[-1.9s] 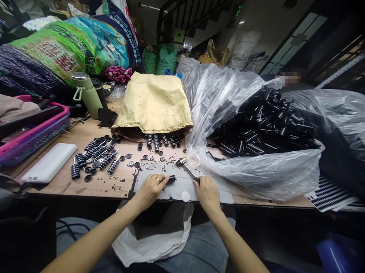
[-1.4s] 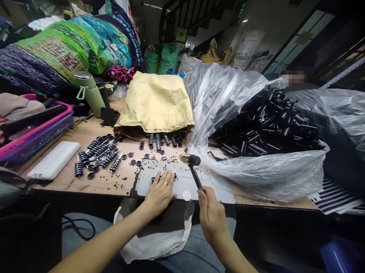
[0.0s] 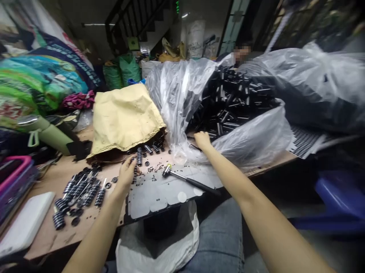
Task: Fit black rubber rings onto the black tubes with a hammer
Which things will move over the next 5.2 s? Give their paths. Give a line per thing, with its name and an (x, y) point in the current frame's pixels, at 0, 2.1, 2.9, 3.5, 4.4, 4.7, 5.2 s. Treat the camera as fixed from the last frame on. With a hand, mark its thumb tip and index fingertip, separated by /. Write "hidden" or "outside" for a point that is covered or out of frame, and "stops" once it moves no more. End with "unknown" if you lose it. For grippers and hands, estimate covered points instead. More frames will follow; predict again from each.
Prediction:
black-handled hammer: (190, 181) (190, 181) (186, 180) (154, 204) (177, 188) stops
black ringed roller: (132, 165) (149, 203) (154, 190) (153, 192) hidden hidden hidden
black tube casing: (194, 136) (152, 199) (156, 187) (154, 190) hidden hidden hidden
black ringed roller: hidden hidden hidden hidden (127, 164) (141, 176) (148, 185)
black tube casing: hidden hidden hidden hidden (192, 145) (172, 158) (154, 175)
left hand: (135, 160)/(135, 156) (149, 181)/(155, 185) (153, 194)/(159, 185) (169, 199)/(164, 183) (135, 165)/(135, 162) (150, 172)/(148, 174) (153, 182)/(154, 181)
right hand: (194, 132)/(192, 134) (150, 229)/(148, 178) (183, 179)/(188, 180) (159, 201)/(164, 208) (192, 144)/(193, 145) (172, 166)/(168, 164) (160, 170)/(152, 180)

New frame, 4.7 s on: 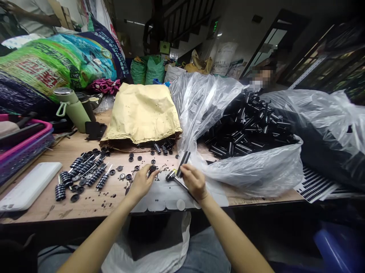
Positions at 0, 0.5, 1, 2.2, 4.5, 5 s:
black-handled hammer: (189, 193) (189, 193) (189, 193) (193, 197) (206, 193) (206, 193)
black ringed roller: (151, 172) (156, 183) (153, 186) (156, 192) hidden hidden
black tube casing: (184, 165) (164, 175) (163, 192) (159, 191) hidden hidden
left hand: (161, 171)/(157, 172) (162, 182)/(162, 181) (156, 171)/(161, 171) (152, 191)/(162, 187) unknown
right hand: (182, 172)/(177, 168) (172, 172)/(159, 180) (158, 213)/(170, 169) (182, 191)/(185, 183) unknown

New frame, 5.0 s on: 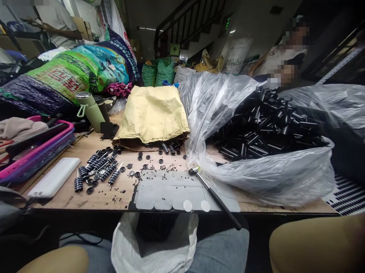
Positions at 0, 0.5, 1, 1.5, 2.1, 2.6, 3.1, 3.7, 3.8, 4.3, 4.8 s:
black-handled hammer: (214, 196) (214, 196) (214, 196) (214, 196) (214, 196) (214, 196) (214, 196) (214, 196) (214, 196) (213, 192) (203, 198)
black ringed roller: hidden (168, 148) (158, 166) (156, 180) (153, 174) (149, 186) (155, 194) (166, 189) (169, 187) (169, 190) (169, 193)
black tube casing: hidden hidden hidden hidden (165, 179) (178, 184) (159, 191) (169, 188) (171, 186) (171, 189) (171, 193)

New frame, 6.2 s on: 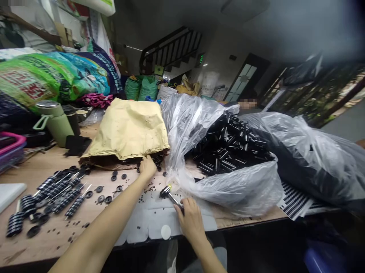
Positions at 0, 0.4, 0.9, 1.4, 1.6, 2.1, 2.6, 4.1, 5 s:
black-handled hammer: (181, 208) (186, 214) stops
black ringed roller: (146, 164) (153, 161) (132, 198) (123, 216) (115, 222) (125, 215) (127, 213) (132, 226) (133, 225)
black tube casing: hidden (199, 180) (141, 204) (150, 216) (151, 216) (145, 224) (152, 219) (136, 224) (136, 223)
left hand: (152, 162)/(151, 159) (152, 169)/(153, 164) (148, 199)/(140, 203) (123, 220)/(125, 207) (114, 227)/(115, 216) (129, 196)/(136, 190) (126, 219)/(127, 206) (138, 197)/(142, 205) (142, 198)/(145, 208)
right hand: (181, 201)/(183, 202) (203, 175)/(200, 176) (146, 220)/(144, 197) (145, 235)/(155, 196) (145, 236)/(155, 198) (135, 256)/(151, 198) (141, 243)/(156, 196) (126, 264)/(141, 198) (127, 254)/(140, 200)

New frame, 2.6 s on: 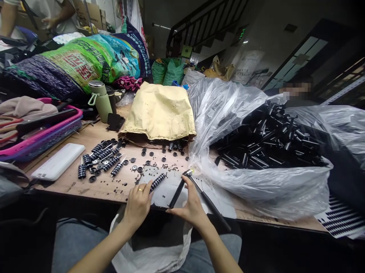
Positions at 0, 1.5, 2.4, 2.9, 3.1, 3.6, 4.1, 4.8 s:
black-handled hammer: (207, 199) (207, 199) (207, 199) (207, 199) (207, 199) (207, 199) (207, 199) (197, 198)
black ringed roller: (155, 184) (161, 195) (162, 194) (162, 195) (164, 194) (164, 195) (169, 187) (168, 187)
black tube casing: (177, 193) (165, 194) (165, 193) (165, 194) (168, 193) (167, 194) (172, 186) (171, 186)
left hand: (155, 189)/(155, 178) (167, 173)/(169, 180) (170, 174)/(171, 184) (170, 176)/(172, 186) (172, 177)/(173, 186) (172, 176)/(173, 186) (168, 191)/(174, 181) (172, 195)/(175, 183)
right hand: (167, 210)/(182, 176) (157, 220)/(170, 174) (157, 214)/(168, 176) (156, 215)/(169, 177) (160, 212)/(171, 178) (159, 213)/(172, 177) (171, 197)/(180, 175) (197, 204)/(197, 213)

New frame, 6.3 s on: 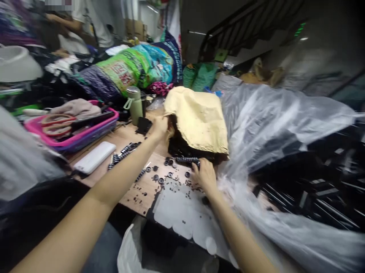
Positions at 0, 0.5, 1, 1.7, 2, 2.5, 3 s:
bunch of black ringed rollers: (188, 160) (189, 164) (189, 168) (192, 173) stops
black ringed roller: hidden hidden hidden hidden (171, 176) (185, 210) (178, 202)
black tube casing: hidden hidden hidden hidden (261, 192) (197, 228) (185, 208)
left hand: (167, 115)/(171, 121) (188, 205)/(184, 182) (184, 210)/(181, 190) (168, 184)/(171, 177) (172, 182)/(175, 175) (196, 221)/(192, 213) (190, 207)/(184, 206)

